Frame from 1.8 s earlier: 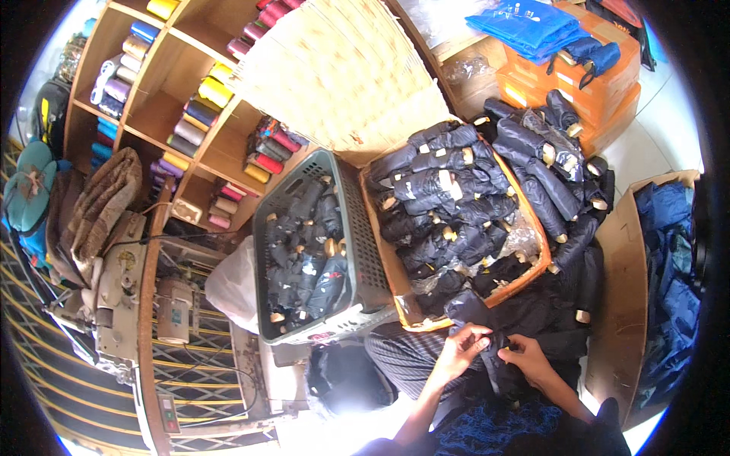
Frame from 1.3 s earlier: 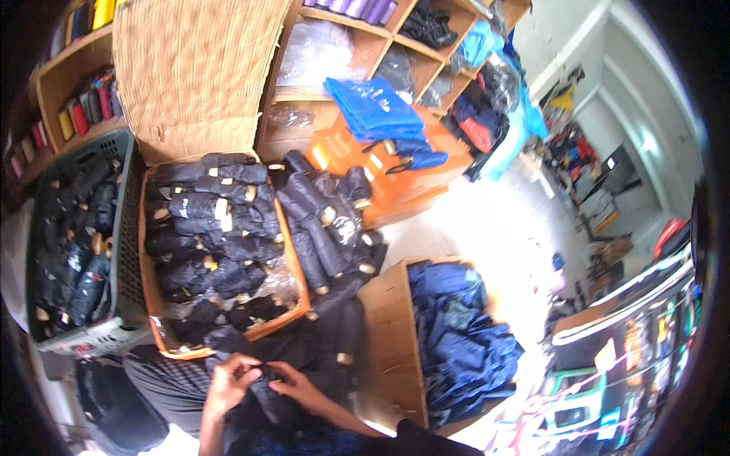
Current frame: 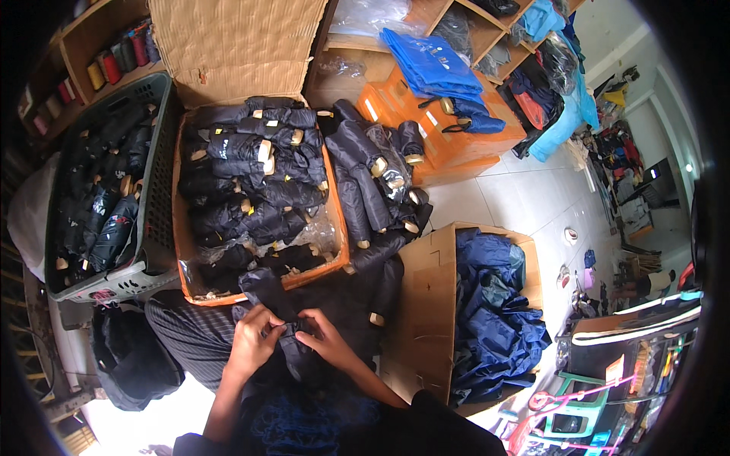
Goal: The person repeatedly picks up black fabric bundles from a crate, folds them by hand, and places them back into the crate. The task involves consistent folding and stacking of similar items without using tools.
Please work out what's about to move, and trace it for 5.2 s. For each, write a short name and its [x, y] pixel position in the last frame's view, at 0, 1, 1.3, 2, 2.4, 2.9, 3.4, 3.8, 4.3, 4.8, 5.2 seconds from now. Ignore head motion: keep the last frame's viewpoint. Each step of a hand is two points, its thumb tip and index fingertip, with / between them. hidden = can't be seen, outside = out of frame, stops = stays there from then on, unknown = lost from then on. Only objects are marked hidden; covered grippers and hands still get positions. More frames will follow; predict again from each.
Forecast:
black fabric umbrella sleeve: [267, 292] [270, 291] [267, 291] [270, 290] [271, 290] [277, 290] [275, 287] [274, 286] [275, 287] [270, 285] [293, 289]
left hand: [280, 329]/[277, 326] [283, 332]/[281, 328] [282, 327]/[280, 324] [281, 332]/[282, 323] [283, 332]/[286, 322] [281, 329]/[289, 319] [275, 325]/[280, 313] [276, 321]/[278, 309] [280, 321]/[280, 313] [282, 334]/[282, 327] [281, 329]/[281, 322]

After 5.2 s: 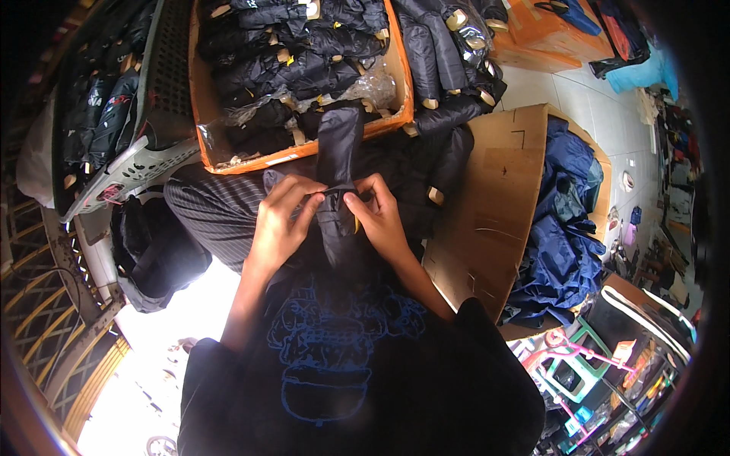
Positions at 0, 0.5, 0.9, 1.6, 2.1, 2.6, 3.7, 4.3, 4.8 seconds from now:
folded black umbrella: [339, 236] [346, 240] [344, 240] [350, 233] [345, 232] [341, 229] [344, 172] [323, 110] [322, 113]
black fabric umbrella sleeve: [340, 148] [327, 154] [339, 151] [351, 147] [330, 146] [304, 150] [266, 105] [245, 78] [247, 83]
left hand: [320, 198]/[321, 189] [334, 216]/[332, 211] [327, 201]/[315, 198] [334, 205]/[332, 179] [318, 188]/[323, 182] [307, 183]/[299, 172] [269, 129]/[264, 120] [270, 79]/[267, 77] [268, 82]/[262, 79]
right hand: [345, 198]/[354, 195] [355, 199]/[358, 195] [353, 206]/[357, 203] [350, 205]/[358, 183] [343, 211]/[346, 182] [341, 202]/[343, 181] [358, 130]/[338, 123] [324, 60]/[289, 79] [313, 70]/[295, 99]

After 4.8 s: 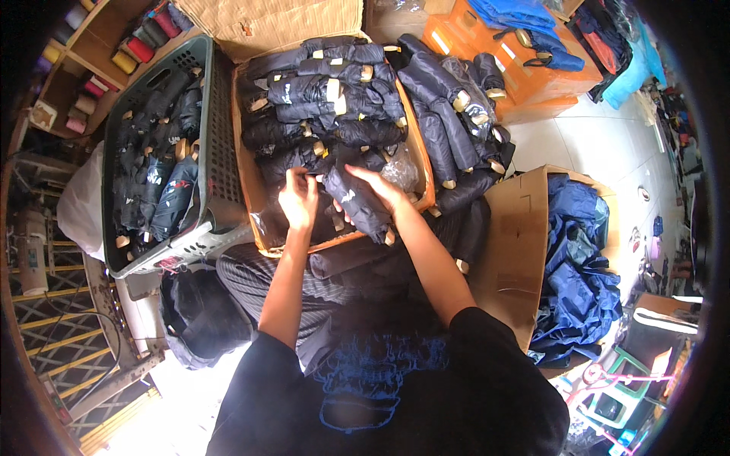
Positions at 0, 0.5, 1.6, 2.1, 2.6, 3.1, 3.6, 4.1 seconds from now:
folded black umbrella: [358, 204] [359, 205] [358, 204] [363, 210] [392, 257] [389, 276] [395, 267] [397, 279]
black fabric umbrella sleeve: [290, 174] [288, 175] [288, 175] [305, 185] [332, 227] [341, 235] [342, 239] [345, 242]
left hand: [308, 174]/[303, 171] [310, 174]/[304, 173] [315, 173]/[310, 174] [322, 181]/[317, 184] [354, 239]/[348, 240] [361, 246]/[354, 250] [360, 255]/[354, 258] [362, 264]/[357, 266]
right hand: [347, 165]/[334, 191] [348, 167]/[336, 194] [350, 166]/[338, 192] [372, 179]/[363, 179] [382, 259]/[396, 222] [388, 294]/[383, 250] [393, 280]/[393, 240] [396, 285]/[389, 250]

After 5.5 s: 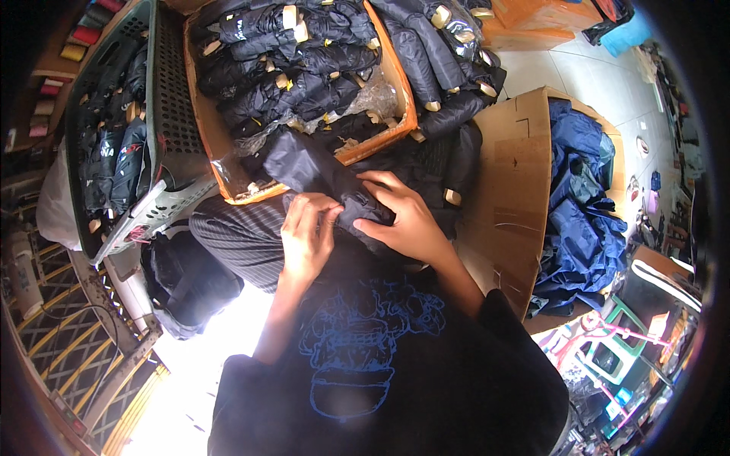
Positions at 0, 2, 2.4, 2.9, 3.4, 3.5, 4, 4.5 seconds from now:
folded black umbrella: [380, 228] [374, 264] [376, 266] [380, 257] [380, 256] [381, 257] [381, 264] [379, 264]
black fabric umbrella sleeve: [310, 169] [347, 187] [376, 190] [367, 187] [364, 189] [362, 192] [357, 200] [346, 199]
left hand: [340, 210]/[334, 208] [353, 236]/[356, 226] [342, 238]/[343, 223] [347, 224]/[350, 213] [363, 222]/[364, 214] [363, 227]/[364, 223] [361, 239]/[358, 233] [361, 233]/[353, 229]
right hand: [359, 225]/[362, 186] [382, 230]/[377, 218] [392, 237]/[397, 223] [379, 256]/[400, 198] [382, 251]/[400, 199] [382, 248]/[400, 200] [380, 247]/[397, 211] [399, 228]/[402, 220]

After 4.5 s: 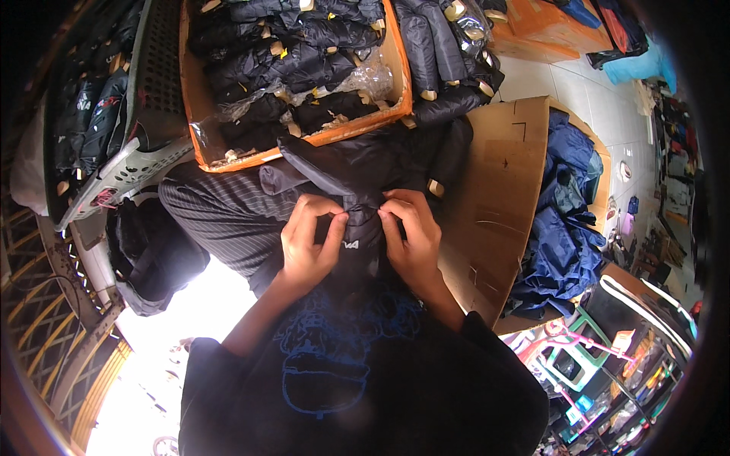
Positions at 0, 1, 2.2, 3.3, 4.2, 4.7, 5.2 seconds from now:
folded black umbrella: [359, 249] [348, 254] [354, 262] [351, 263] [349, 267] [348, 267] [348, 276]
black fabric umbrella sleeve: [331, 176] [349, 164] [344, 162] [334, 166] [339, 164] [323, 168] [338, 174]
left hand: [342, 214]/[335, 209] [342, 203]/[338, 179] [343, 226]/[356, 193] [353, 225]/[350, 203] [348, 227]/[353, 205] [367, 226]/[369, 204] [363, 246]/[367, 215]
right hand: [384, 212]/[388, 204] [368, 230]/[370, 223] [367, 220]/[358, 195] [359, 237]/[351, 214] [359, 241]/[360, 219] [353, 240]/[357, 209] [354, 255]/[350, 221]

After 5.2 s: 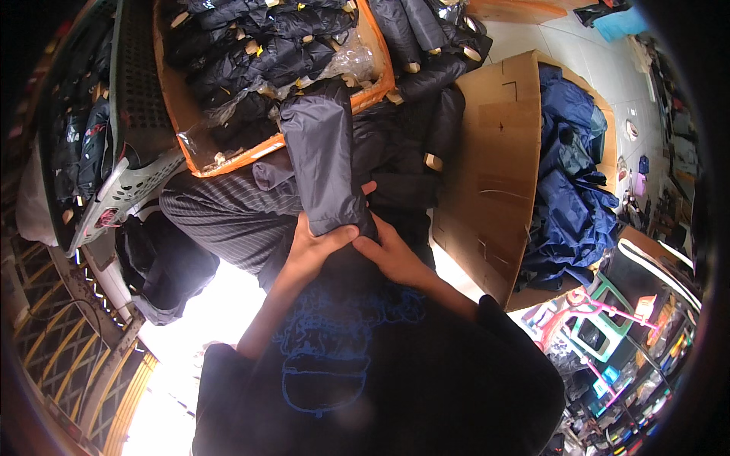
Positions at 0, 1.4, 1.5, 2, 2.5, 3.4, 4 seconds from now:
folded black umbrella: [347, 262] [318, 260] [317, 259] [324, 260] [325, 259] [326, 272] [326, 263]
black fabric umbrella sleeve: [324, 160] [271, 171] [270, 170] [275, 177] [271, 163] [289, 177] [278, 172]
left hand: [356, 230]/[358, 198] [300, 223]/[306, 189] [297, 221]/[304, 188] [308, 215]/[290, 184] [306, 200]/[305, 180] [312, 236]/[317, 183] [319, 217]/[327, 189]
right hand: [351, 241]/[345, 207] [320, 226]/[305, 206] [317, 232]/[304, 204] [312, 239]/[312, 204] [313, 237]/[318, 192] [314, 249]/[331, 208] [317, 233]/[321, 196]

